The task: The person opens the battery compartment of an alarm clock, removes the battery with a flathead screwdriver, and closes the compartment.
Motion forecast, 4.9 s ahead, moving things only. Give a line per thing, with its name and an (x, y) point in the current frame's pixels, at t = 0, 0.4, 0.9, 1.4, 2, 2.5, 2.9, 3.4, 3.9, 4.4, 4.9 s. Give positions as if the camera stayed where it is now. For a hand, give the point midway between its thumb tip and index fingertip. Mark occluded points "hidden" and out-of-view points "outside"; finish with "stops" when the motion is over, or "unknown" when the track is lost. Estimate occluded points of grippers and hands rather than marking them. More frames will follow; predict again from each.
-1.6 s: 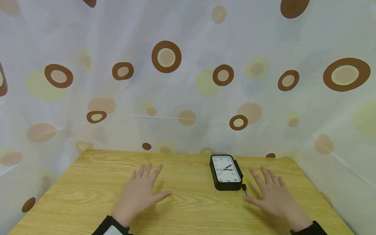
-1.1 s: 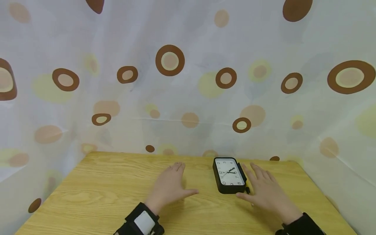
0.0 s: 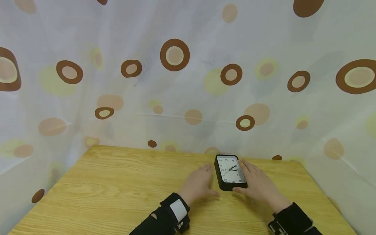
black alarm clock: (231, 172) (231, 172) (230, 172) (228, 175) (222, 180) (212, 186) (205, 192) (201, 197) (198, 201) (197, 209) (195, 212)
left hand: (220, 178) (226, 182) (224, 181) (220, 182) (214, 182) (202, 187) (192, 185) (188, 191) (189, 188) (188, 189) (187, 191)
right hand: (238, 173) (238, 175) (241, 177) (238, 183) (232, 189) (225, 197) (220, 201) (214, 202) (209, 209) (198, 220) (195, 226)

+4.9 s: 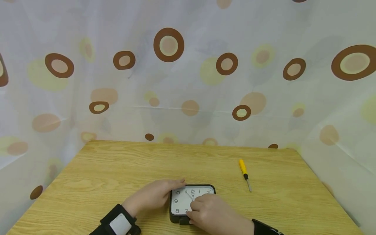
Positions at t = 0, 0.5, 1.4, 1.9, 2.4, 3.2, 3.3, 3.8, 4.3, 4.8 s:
black alarm clock: (193, 203) (194, 202) (195, 203) (195, 203) (196, 202) (202, 205) (201, 207) (198, 206) (195, 206) (201, 195)
left hand: (185, 183) (185, 185) (202, 198) (201, 200) (201, 197) (204, 197) (203, 197) (209, 190) (207, 191) (208, 180)
right hand: (193, 216) (208, 206) (224, 206) (224, 205) (225, 202) (224, 198) (222, 198) (218, 201) (217, 194) (210, 200)

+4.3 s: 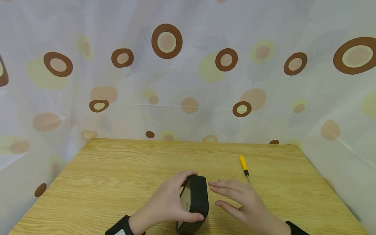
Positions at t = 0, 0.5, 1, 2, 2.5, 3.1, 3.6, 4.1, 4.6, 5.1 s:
black alarm clock: (194, 204) (200, 193) (200, 195) (201, 200) (199, 202) stops
left hand: (206, 189) (206, 177) (206, 177) (190, 190) (188, 196) stops
right hand: (215, 192) (209, 198) (207, 197) (215, 196) (213, 197) (213, 197) (212, 197) (212, 198) (208, 198) (203, 204)

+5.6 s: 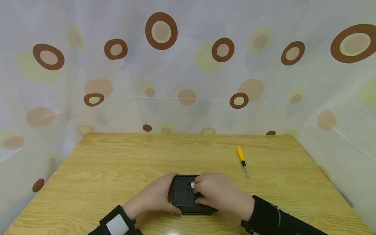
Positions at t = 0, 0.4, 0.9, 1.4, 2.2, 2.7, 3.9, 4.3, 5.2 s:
black battery cover: (193, 199) (191, 198) hidden hidden hidden hidden (228, 177) (237, 178) (251, 187)
right hand: (200, 197) (201, 198) (200, 196) (201, 197) (200, 196) (200, 192) (240, 177) (248, 178) (259, 187)

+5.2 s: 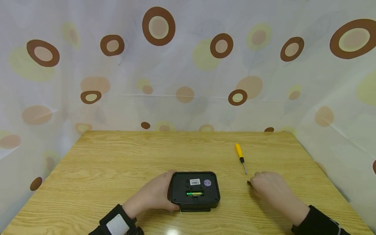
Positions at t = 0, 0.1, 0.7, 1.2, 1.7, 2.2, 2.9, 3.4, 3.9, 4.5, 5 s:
right hand: (257, 184) (257, 184) (258, 185) (258, 185) (257, 185) (254, 177) (244, 154) (246, 150) (243, 149) stops

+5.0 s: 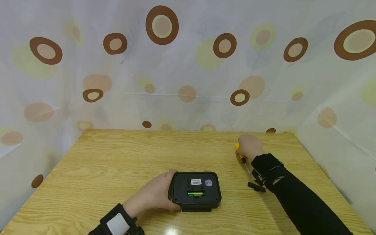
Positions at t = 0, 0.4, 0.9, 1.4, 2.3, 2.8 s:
yellow-handled screwdriver: (243, 159) (243, 159) (243, 159) (244, 159) (238, 152) (230, 152)
right hand: (242, 150) (242, 150) (241, 150) (243, 150) (234, 142) (231, 141)

